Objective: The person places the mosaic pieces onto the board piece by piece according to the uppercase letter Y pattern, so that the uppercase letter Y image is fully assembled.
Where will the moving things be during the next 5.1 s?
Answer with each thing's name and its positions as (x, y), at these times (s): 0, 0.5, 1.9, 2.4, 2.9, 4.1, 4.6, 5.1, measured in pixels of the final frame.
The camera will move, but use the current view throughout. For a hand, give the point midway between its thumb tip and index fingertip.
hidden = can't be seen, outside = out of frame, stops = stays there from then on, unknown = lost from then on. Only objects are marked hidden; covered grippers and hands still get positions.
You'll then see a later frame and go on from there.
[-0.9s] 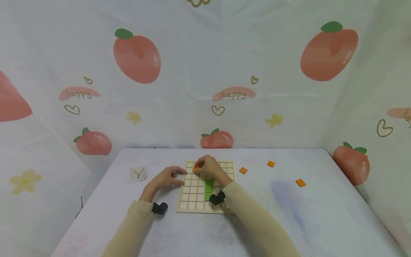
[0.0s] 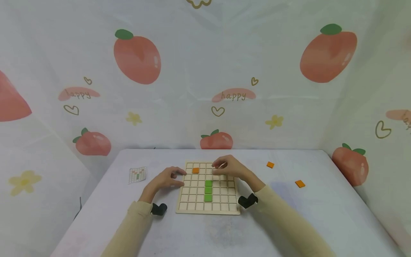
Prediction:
orange square mosaic tile: hidden hidden (243, 171) (244, 169) (246, 171) (233, 174) (222, 174) (214, 174)
right hand: (211, 170) (229, 170) (240, 172) (242, 171) (243, 173) (229, 176) (218, 176) (209, 177)

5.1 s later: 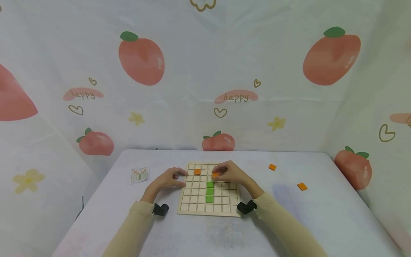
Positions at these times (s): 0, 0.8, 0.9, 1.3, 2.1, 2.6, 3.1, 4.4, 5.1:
orange square mosaic tile: (216, 175) (207, 176) (205, 176) (204, 176) hidden hidden hidden (203, 178) (203, 178)
right hand: (211, 178) (201, 179) (200, 179) (199, 179) (198, 177) (198, 177) (198, 177) (233, 175) (265, 169)

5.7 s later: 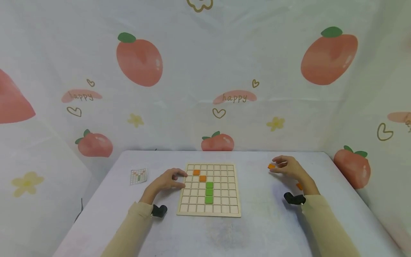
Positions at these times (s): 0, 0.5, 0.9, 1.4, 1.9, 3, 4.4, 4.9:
orange square mosaic tile: (272, 166) (271, 166) (270, 166) (259, 165) (243, 169) (222, 176) (217, 178) (217, 179)
right hand: (271, 167) (270, 168) (269, 168) (258, 167) (242, 171) (219, 178) (213, 181) (216, 179)

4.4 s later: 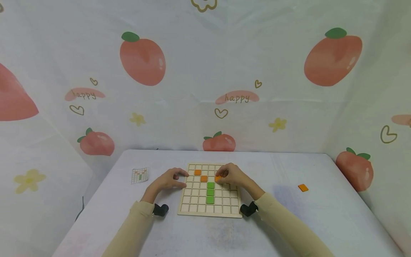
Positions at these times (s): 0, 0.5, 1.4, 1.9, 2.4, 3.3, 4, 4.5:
orange square mosaic tile: (303, 188) (303, 188) (303, 188) (303, 188) (303, 188) (303, 188) (300, 185) (291, 184)
right hand: (215, 181) (218, 179) (258, 178) (280, 180) (299, 184) (302, 190) (299, 188) (290, 187)

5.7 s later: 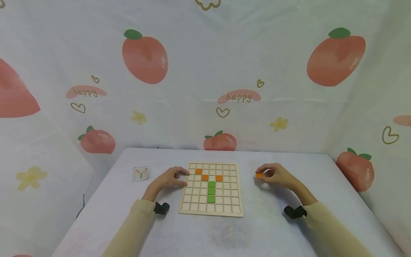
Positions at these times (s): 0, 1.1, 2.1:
orange square mosaic tile: (259, 176) (231, 172) (226, 172)
right hand: (258, 179) (227, 173) (222, 173)

